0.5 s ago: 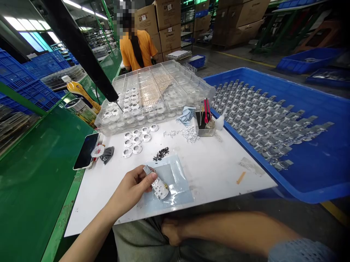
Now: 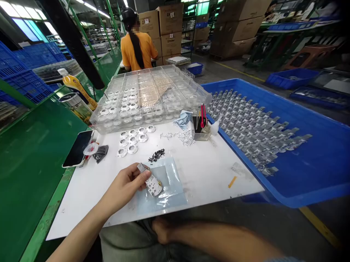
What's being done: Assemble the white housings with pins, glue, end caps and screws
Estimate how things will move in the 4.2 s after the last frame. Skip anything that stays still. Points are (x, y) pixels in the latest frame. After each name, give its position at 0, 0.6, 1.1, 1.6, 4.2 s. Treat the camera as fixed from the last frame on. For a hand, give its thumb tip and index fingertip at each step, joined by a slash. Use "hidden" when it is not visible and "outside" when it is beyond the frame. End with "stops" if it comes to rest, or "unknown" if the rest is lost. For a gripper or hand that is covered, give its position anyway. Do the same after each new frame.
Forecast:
translucent glue squeeze bottle: (215, 127) (215, 127) (226, 122) (187, 152) (167, 171)
left hand: (152, 169)/(148, 179) (156, 171)/(153, 174) (148, 170)/(146, 164) stops
right hand: (147, 237)/(147, 228) (209, 186)/(207, 186) (218, 126)/(221, 120) (179, 149)/(175, 154) (158, 172)/(157, 171)

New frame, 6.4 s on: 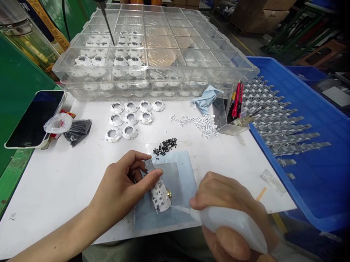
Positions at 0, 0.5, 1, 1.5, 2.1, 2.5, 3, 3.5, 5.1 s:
translucent glue squeeze bottle: (230, 226) (226, 223) (348, 220) (255, 119) (252, 120) stops
thin metal pick tool: hidden hidden hidden hidden (267, 118) (267, 118) (265, 117) (272, 123) (270, 110)
small cluster of white pins: hidden hidden hidden hidden (180, 126) (184, 140) (192, 159) stops
right hand: (230, 236)/(195, 206) (218, 239)/(194, 207) outside/(284, 177) (254, 117)/(253, 114) (180, 124)/(181, 120) (184, 141)/(181, 131) (269, 117)/(281, 105) (307, 116)/(299, 114) (286, 100)/(281, 106)

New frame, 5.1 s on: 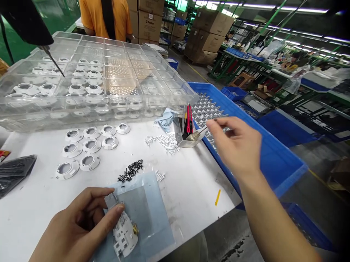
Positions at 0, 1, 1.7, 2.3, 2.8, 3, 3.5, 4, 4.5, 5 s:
white cylindrical housing with brass fitting: hidden (123, 232) (123, 232) (123, 232) (123, 234) (118, 233) (113, 222) (113, 223) (114, 224) (126, 201)
thin metal pick tool: (203, 129) (167, 161) (211, 126) (195, 132) stops
small cluster of white pins: (160, 176) (160, 176) (160, 176) (160, 176) (160, 176) (158, 184) (137, 233) (138, 231) hidden hidden
right hand: (209, 122)/(209, 126) (173, 153)/(174, 160) (227, 116)/(223, 119) (177, 165)/(181, 159) (155, 198)/(161, 189) (157, 189)/(156, 179) (138, 236)/(123, 245) (135, 234)/(123, 246) (125, 228)/(126, 217) (138, 209)/(144, 177)

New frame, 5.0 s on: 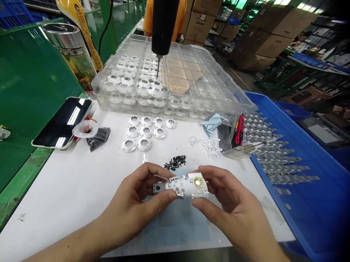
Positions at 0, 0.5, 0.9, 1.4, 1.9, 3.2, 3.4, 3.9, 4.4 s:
white cylindrical housing with brass fitting: (185, 186) (165, 189) (168, 195) (167, 193) (168, 201) (168, 203) (168, 202) (168, 206) (170, 214)
white ring end cap: (171, 124) (171, 124) (173, 125) (194, 149) (199, 182) (195, 196) (190, 194) (184, 204) (188, 215)
left hand: (175, 193)/(173, 178) (166, 190)/(173, 169) (181, 200)/(179, 178) (179, 200)/(179, 176) (182, 207)/(179, 185) (184, 215)/(181, 199) (183, 214)/(182, 198) (182, 220)/(185, 204) (199, 227)/(188, 194)
right hand: (192, 198)/(197, 173) (177, 127)/(173, 122) (173, 128)/(170, 122) (193, 152)/(193, 141) (205, 193)/(201, 174) (199, 209)/(199, 185) (198, 209)/(200, 196) (198, 216)/(190, 191) (205, 222)/(195, 218)

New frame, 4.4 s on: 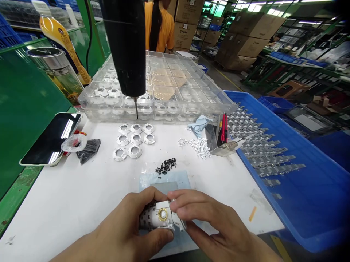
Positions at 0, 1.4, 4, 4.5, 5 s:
white cylindrical housing with brass fitting: (158, 216) (151, 202) (165, 217) (165, 218) (158, 199)
white ring end cap: (178, 216) (162, 199) (172, 216) (172, 216) (161, 193)
black electric screwdriver: (126, 44) (126, 44) hidden hidden (215, 106)
left hand: (182, 225)/(176, 195) (162, 222)/(159, 199) (181, 239)/(170, 199) (179, 245)/(173, 201) (178, 208)/(166, 181)
right hand: (192, 220)/(177, 217) (188, 193)/(177, 168) unknown

